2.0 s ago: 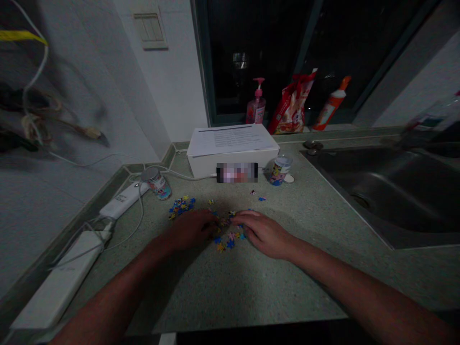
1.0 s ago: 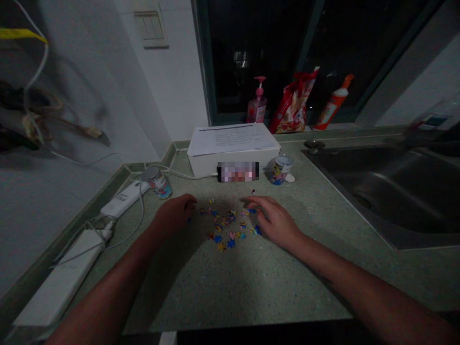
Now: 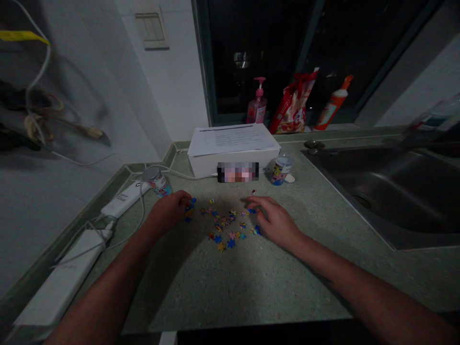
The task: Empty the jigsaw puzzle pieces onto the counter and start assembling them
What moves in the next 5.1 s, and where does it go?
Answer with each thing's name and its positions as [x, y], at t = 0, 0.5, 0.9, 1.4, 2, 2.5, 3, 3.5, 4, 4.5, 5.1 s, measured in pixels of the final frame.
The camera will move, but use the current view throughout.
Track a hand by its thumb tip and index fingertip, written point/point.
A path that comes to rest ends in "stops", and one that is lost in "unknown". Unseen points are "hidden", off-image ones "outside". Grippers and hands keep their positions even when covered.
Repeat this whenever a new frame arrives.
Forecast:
left hand: [184, 200]/[190, 200] [196, 210]/[203, 206] [204, 212]/[208, 209] [206, 211]/[212, 204] [208, 212]/[213, 209] [203, 211]/[210, 207] [203, 211]/[212, 208] [208, 213]/[216, 200] [213, 219]/[222, 217] [207, 216]/[218, 212] [209, 216]/[220, 210]

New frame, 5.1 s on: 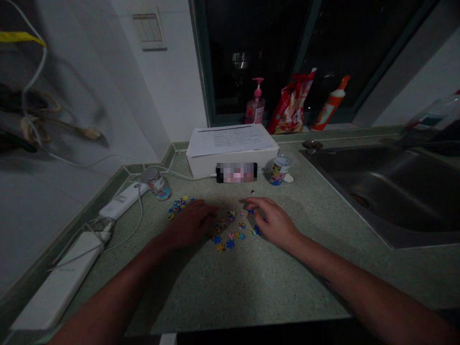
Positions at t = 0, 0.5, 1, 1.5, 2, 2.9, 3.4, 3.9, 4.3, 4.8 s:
left hand: [208, 217]/[219, 211] [208, 217]/[220, 213] [213, 230]/[231, 222] [226, 236]/[239, 223] [222, 232]/[236, 225] [213, 227]/[226, 228] [213, 229]/[227, 226] [207, 228]/[223, 221] [210, 234]/[219, 226] [213, 242]/[218, 240]

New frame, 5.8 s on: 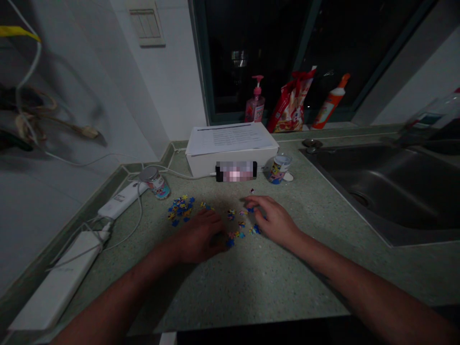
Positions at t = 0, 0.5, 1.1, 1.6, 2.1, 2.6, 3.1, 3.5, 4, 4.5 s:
left hand: [227, 248]/[226, 240] [228, 245]/[229, 240] [235, 254]/[236, 239] [233, 249]/[236, 234] [226, 229]/[232, 220] [225, 228]/[230, 222] [224, 228]/[229, 223] [226, 229]/[230, 223] stops
right hand: [257, 210]/[244, 201] [259, 206]/[247, 196] [262, 208]/[250, 201] [260, 226]/[244, 217] [254, 234]/[242, 224] [255, 230]/[241, 224] [255, 228]/[241, 219] [256, 228]/[241, 220] [256, 228]/[241, 225] [254, 225]/[240, 224]

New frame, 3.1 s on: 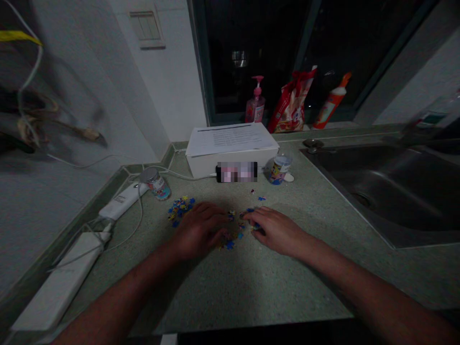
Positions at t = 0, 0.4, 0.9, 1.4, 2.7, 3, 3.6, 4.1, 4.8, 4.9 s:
small jigsaw piece: hidden hidden hidden hidden [237, 218] [247, 212] [274, 191] [275, 193] [272, 222] [272, 222]
left hand: [224, 230]/[229, 224] [226, 230]/[230, 224] [225, 231]/[230, 225] [227, 232]/[231, 227] [220, 222]/[221, 225] [195, 203]/[195, 206] [185, 206]/[182, 212] [184, 207]/[181, 212] [194, 206]/[191, 211] [194, 206]/[191, 211]
right hand: [256, 229]/[242, 220] [257, 229]/[241, 221] [257, 230]/[241, 226] [254, 226]/[241, 225] [244, 229]/[233, 219] [252, 214]/[242, 205] [275, 192]/[268, 183] [275, 193]/[267, 187] [273, 226]/[275, 222] [275, 224]/[276, 221]

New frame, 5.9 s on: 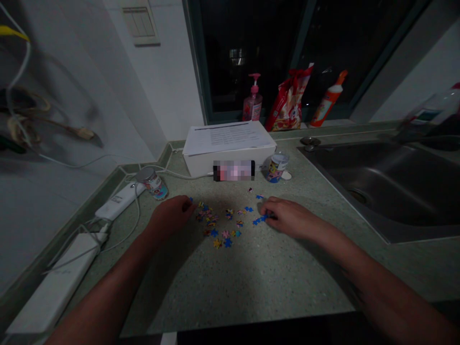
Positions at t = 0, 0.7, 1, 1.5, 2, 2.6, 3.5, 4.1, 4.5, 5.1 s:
pile of colorful jigsaw pieces: [224, 226] [224, 226] [224, 226] [224, 226] [226, 227] [243, 222] [254, 226] [259, 230] [257, 223] [260, 220]
left hand: [193, 205]/[190, 210] [193, 205]/[190, 211] [193, 206]/[190, 210] [191, 203]/[192, 205] [206, 206]/[206, 194] [243, 216]/[237, 200] [221, 204]/[214, 194] [266, 208]/[261, 192] [249, 276]/[261, 244] [261, 273]/[267, 253]
right hand: [269, 218]/[262, 218] [258, 224]/[253, 226] [263, 209]/[258, 213] [258, 206]/[248, 199] [265, 204]/[250, 197] [268, 197]/[254, 191] [268, 196]/[254, 191] [273, 191]/[261, 186] [271, 197]/[256, 192] [270, 193]/[258, 191]

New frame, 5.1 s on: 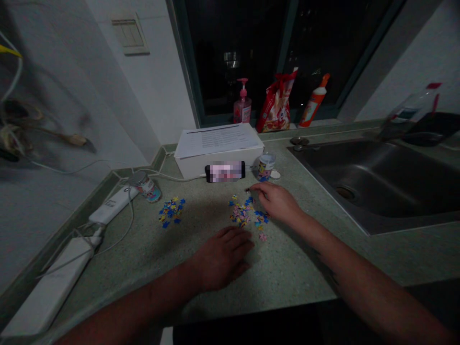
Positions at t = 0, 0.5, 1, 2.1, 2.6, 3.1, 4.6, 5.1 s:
pile of colorful jigsaw pieces: [249, 218] [250, 219] [255, 217] [267, 224] [266, 223] [276, 228] [286, 213] [288, 217]
left hand: [249, 268]/[256, 249] [251, 264]/[254, 250] [247, 232]/[249, 213] [275, 205]/[267, 193] [271, 199]/[266, 191] [279, 203]/[274, 192] [302, 240]/[309, 226] [287, 216]/[277, 197]
right hand: [259, 192]/[248, 191] [261, 192]/[249, 190] [262, 188]/[252, 185] [276, 173]/[267, 170] [278, 170]/[270, 167] [280, 169]/[272, 166] [287, 166]/[278, 162] [286, 167]/[277, 163]

